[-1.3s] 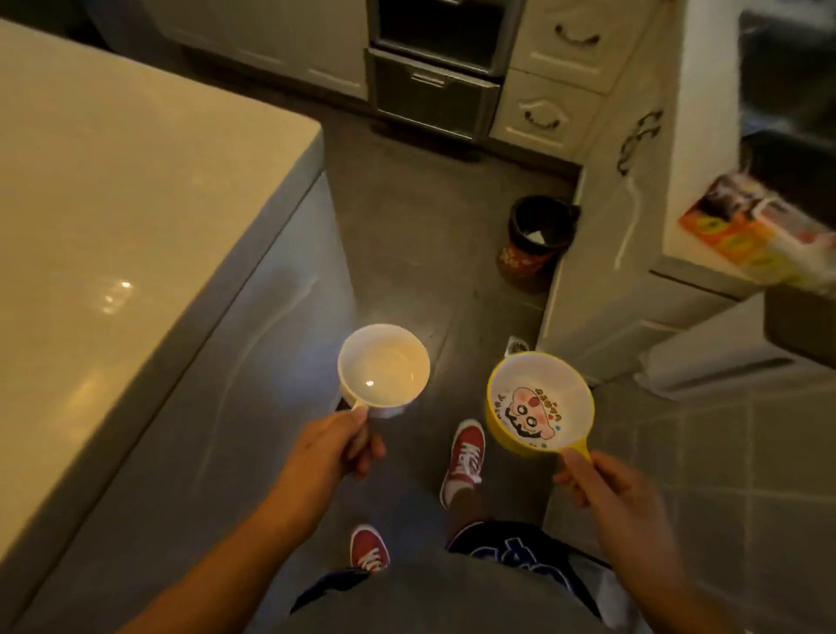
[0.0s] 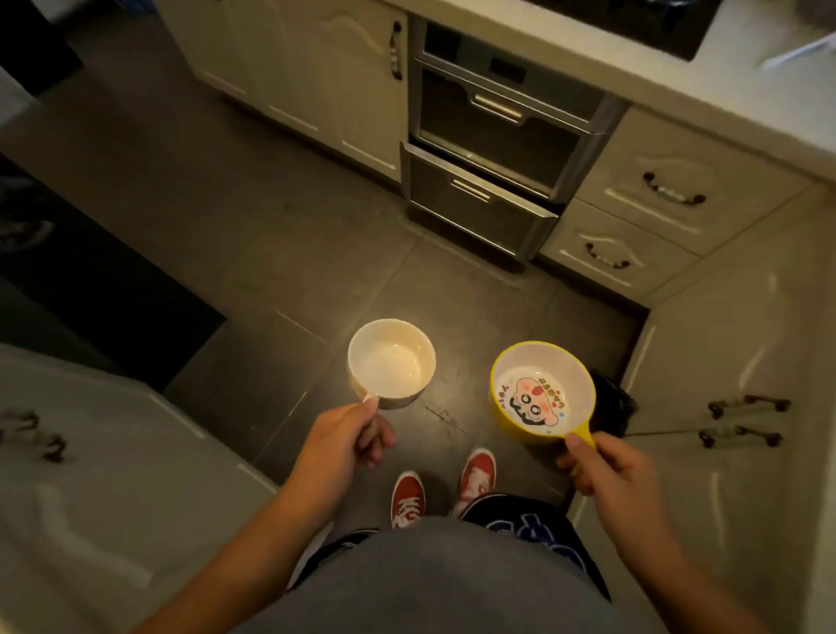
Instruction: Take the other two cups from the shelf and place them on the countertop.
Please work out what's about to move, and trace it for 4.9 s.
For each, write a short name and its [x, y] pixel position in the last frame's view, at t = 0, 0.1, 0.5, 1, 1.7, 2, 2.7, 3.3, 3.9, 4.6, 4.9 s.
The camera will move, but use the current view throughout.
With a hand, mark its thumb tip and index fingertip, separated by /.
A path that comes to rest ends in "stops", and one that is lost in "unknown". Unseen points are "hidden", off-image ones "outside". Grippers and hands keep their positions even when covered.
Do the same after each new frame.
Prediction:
white mug with handle: [391, 362] [412, 320] [422, 206] [250, 170] [181, 11] outside outside outside outside outside outside
yellow cartoon cup with handle: [542, 392] [557, 364] [540, 221] [339, 102] [303, 16] outside outside outside outside outside outside
left hand: [367, 398]/[371, 451] [390, 348]/[391, 391] [411, 225]/[416, 247] [245, 184]/[267, 208] [174, 13]/[187, 28] outside outside outside outside outside outside
right hand: [568, 435]/[561, 459] [583, 404]/[574, 423] [565, 244]/[571, 265] [370, 112]/[375, 125] [323, 21]/[326, 29] outside outside outside outside outside outside

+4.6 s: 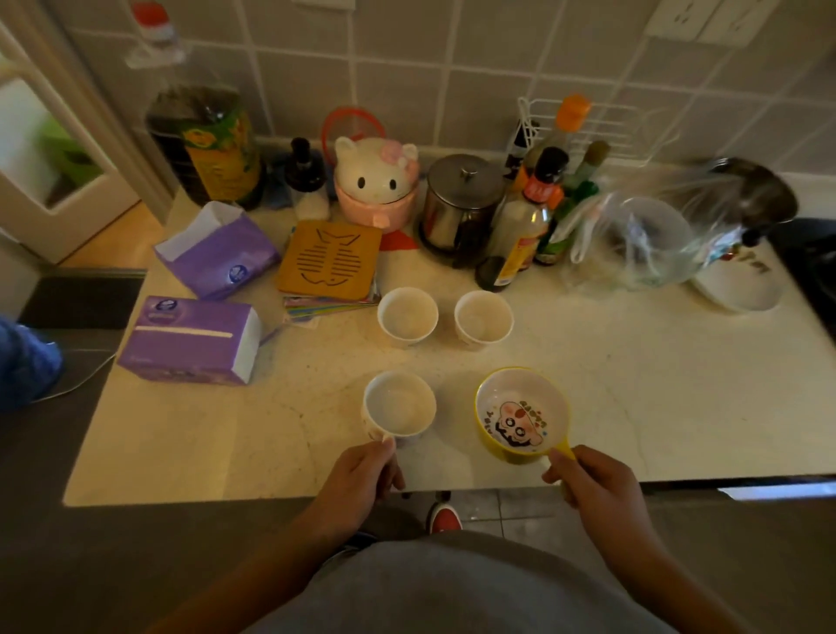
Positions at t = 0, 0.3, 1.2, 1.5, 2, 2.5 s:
yellow cartoon cup with handle: [521, 413] [535, 409] [533, 410] [521, 413] [509, 405] [502, 399]
left hand: [388, 434]/[395, 485] [401, 428]/[413, 476] [404, 447]/[403, 448] [387, 484]/[351, 414] stops
right hand: [555, 450]/[546, 478] [569, 446]/[560, 474] [563, 445]/[554, 472] [546, 452]/[535, 477] [525, 448]/[515, 466] [511, 445]/[507, 469]

